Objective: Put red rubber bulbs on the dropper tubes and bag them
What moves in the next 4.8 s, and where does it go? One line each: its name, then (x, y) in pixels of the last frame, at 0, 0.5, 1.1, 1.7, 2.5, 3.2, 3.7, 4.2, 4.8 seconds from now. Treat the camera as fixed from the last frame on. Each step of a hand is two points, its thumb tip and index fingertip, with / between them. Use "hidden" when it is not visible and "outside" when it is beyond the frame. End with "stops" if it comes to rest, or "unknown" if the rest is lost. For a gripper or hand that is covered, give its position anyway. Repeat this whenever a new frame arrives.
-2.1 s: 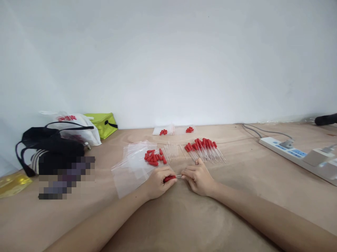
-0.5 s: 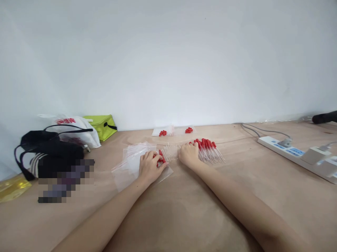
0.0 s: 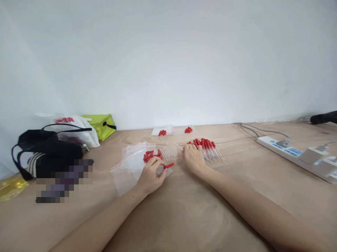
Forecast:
red rubber bulb: (168, 166) (171, 173) (171, 171) (171, 177) (170, 176) (194, 144) hidden hidden hidden
clear dropper tube: (182, 148) (187, 166) (184, 170) (183, 175) (181, 176) (197, 152) hidden hidden hidden
red rubber bulb: hidden hidden hidden hidden hidden hidden (153, 162) (154, 163) (166, 166)
left hand: (165, 168)/(166, 167) (173, 173)/(175, 174) (174, 172)/(176, 174) (176, 178)/(176, 180) (174, 178)/(176, 178) (168, 171)/(170, 171) (159, 163)/(159, 160) (159, 163)/(158, 164) (169, 169)/(170, 166)
right hand: (186, 152)/(186, 153) (195, 168)/(188, 168) (189, 172)/(184, 173) (191, 175)/(187, 178) (182, 177)/(184, 179) (194, 149)/(195, 148) (181, 151)/(181, 151) unknown

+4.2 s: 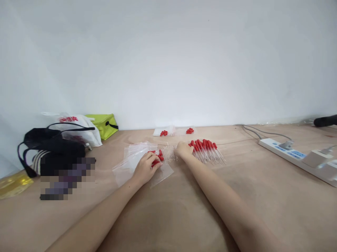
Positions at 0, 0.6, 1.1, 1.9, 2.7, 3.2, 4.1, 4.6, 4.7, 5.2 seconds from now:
red rubber bulb: (156, 162) (167, 166) (172, 169) (171, 169) (173, 176) (171, 175) (171, 177) (181, 148) (194, 136) (197, 143)
clear dropper tube: hidden (192, 160) (188, 165) (184, 169) (184, 174) (184, 173) (184, 176) (191, 154) (200, 145) (200, 152)
left hand: (161, 163)/(160, 164) (171, 169)/(172, 167) (174, 172)/(170, 171) (173, 170)/(176, 169) (176, 176)/(177, 180) (176, 175)/(177, 178) (178, 178)/(177, 180) (170, 169)/(170, 158) (170, 171)/(171, 164) (171, 174)/(173, 174)

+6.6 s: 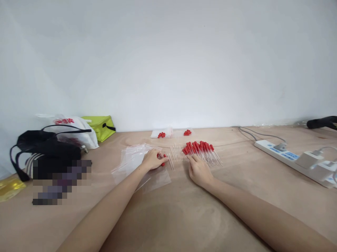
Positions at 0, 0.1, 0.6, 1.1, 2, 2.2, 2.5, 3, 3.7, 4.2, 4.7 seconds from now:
red rubber bulb: (160, 155) (160, 156) (165, 150) (168, 168) (170, 173) (171, 174) (171, 174) (168, 173) (169, 175) (197, 139) (205, 146)
clear dropper tube: (186, 157) (186, 158) (187, 158) (182, 164) (181, 172) (181, 173) (181, 173) (180, 172) (181, 174) (203, 148) (208, 154)
left hand: (167, 159)/(163, 159) (167, 159)/(163, 162) (166, 152)/(164, 157) (170, 171)/(173, 171) (172, 173)/(175, 176) (173, 175)/(175, 178) (173, 175)/(175, 179) (171, 173)/(173, 175) (172, 176)/(174, 177) (159, 165)/(160, 160) (160, 167)/(161, 163)
right hand: (191, 165)/(187, 158) (190, 165)/(185, 159) (189, 160)/(186, 162) (185, 167)/(183, 168) (185, 173)/(176, 171) (185, 173)/(176, 172) (188, 174)/(176, 172) (185, 172)/(182, 173) (183, 175)/(183, 178) (201, 148)/(199, 146) (202, 150)/(203, 149)

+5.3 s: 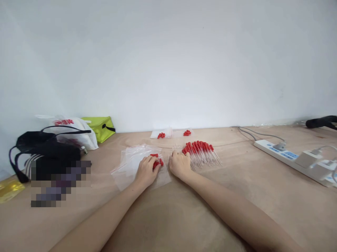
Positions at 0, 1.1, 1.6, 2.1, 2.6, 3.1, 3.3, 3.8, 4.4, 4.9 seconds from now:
red rubber bulb: (156, 164) (172, 177) (171, 173) (173, 175) (170, 174) (170, 174) (171, 174) (171, 175) (171, 178) (181, 149)
clear dropper tube: (172, 160) (188, 167) (183, 172) (183, 174) (183, 173) (182, 174) (183, 174) (182, 175) (183, 178) (189, 157)
left hand: (158, 165)/(159, 164) (174, 179)/(174, 178) (173, 174)/(176, 176) (173, 176)/(177, 180) (174, 177)/(177, 175) (174, 175)/(177, 177) (174, 175)/(177, 176) (175, 177)/(176, 178) (176, 180)/(177, 180) (165, 167)/(166, 159)
right hand: (173, 160)/(174, 158) (193, 170)/(189, 171) (188, 175)/(182, 175) (188, 175)/(180, 175) (188, 174)/(182, 173) (188, 176)/(182, 178) (187, 176)/(182, 179) (187, 176)/(183, 178) (184, 177)/(184, 182) (192, 159)/(191, 162)

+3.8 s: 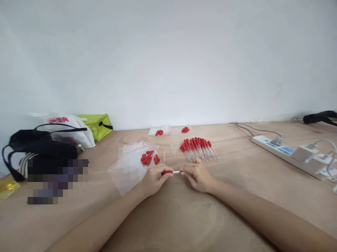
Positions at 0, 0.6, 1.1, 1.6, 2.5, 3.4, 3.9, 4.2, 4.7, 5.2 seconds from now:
red rubber bulb: (167, 172) (168, 175) (178, 146) (193, 141) hidden hidden hidden hidden hidden hidden
clear dropper tube: (180, 172) (180, 175) (186, 153) (197, 150) hidden hidden hidden hidden hidden hidden
red rubber bulb: hidden hidden hidden hidden (155, 160) (169, 165) (170, 167) (170, 171) (167, 169) (167, 172)
clear dropper tube: hidden hidden hidden hidden (172, 160) (180, 166) (181, 167) (181, 170) stops
left hand: (172, 174)/(173, 175) (173, 177)/(174, 177) (163, 165)/(163, 156) (161, 163)/(160, 162) (161, 160)/(158, 160) (170, 166)/(172, 168) (172, 167)/(176, 168) (173, 170)/(176, 174) (172, 169)/(172, 170) (173, 172)/(173, 174)
right hand: (184, 172)/(180, 175) (181, 174)/(181, 179) (189, 156)/(189, 159) (191, 146)/(193, 145) (175, 162)/(177, 162) (185, 168)/(181, 168) (185, 169)/(179, 169) (185, 171)/(181, 172) (185, 167)/(184, 170) (184, 170)/(184, 174)

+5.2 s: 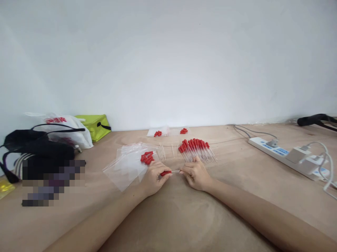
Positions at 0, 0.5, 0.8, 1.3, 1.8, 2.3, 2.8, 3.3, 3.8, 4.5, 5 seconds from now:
red rubber bulb: (166, 173) (171, 155) (178, 146) (175, 148) stops
clear dropper tube: (179, 171) (181, 161) (182, 155) stops
red rubber bulb: hidden hidden hidden (150, 162) (155, 160) (161, 169) (163, 165) (165, 167) (165, 172) (166, 174) (166, 177)
clear dropper tube: hidden hidden hidden hidden (172, 156) (181, 169) (178, 164) (177, 166) (178, 171) (179, 173) (179, 175)
left hand: (172, 173)/(171, 175) (161, 164)/(160, 157) (156, 164)/(152, 162) (155, 163)/(152, 164) (154, 162)/(156, 161) (159, 170)/(162, 168) (164, 167)/(165, 167) (166, 168)/(170, 168) (168, 172)/(170, 176) (170, 176)/(172, 178) (171, 178)/(172, 179)
right hand: (183, 171)/(182, 175) (183, 163)/(184, 167) (182, 154)/(181, 151) (177, 152)/(179, 153) (178, 154)/(178, 153) (190, 171)/(192, 170) (182, 165)/(183, 167) (181, 167)/(181, 169) (181, 170)/(181, 174) (182, 173)/(182, 177) (181, 175)/(182, 179)

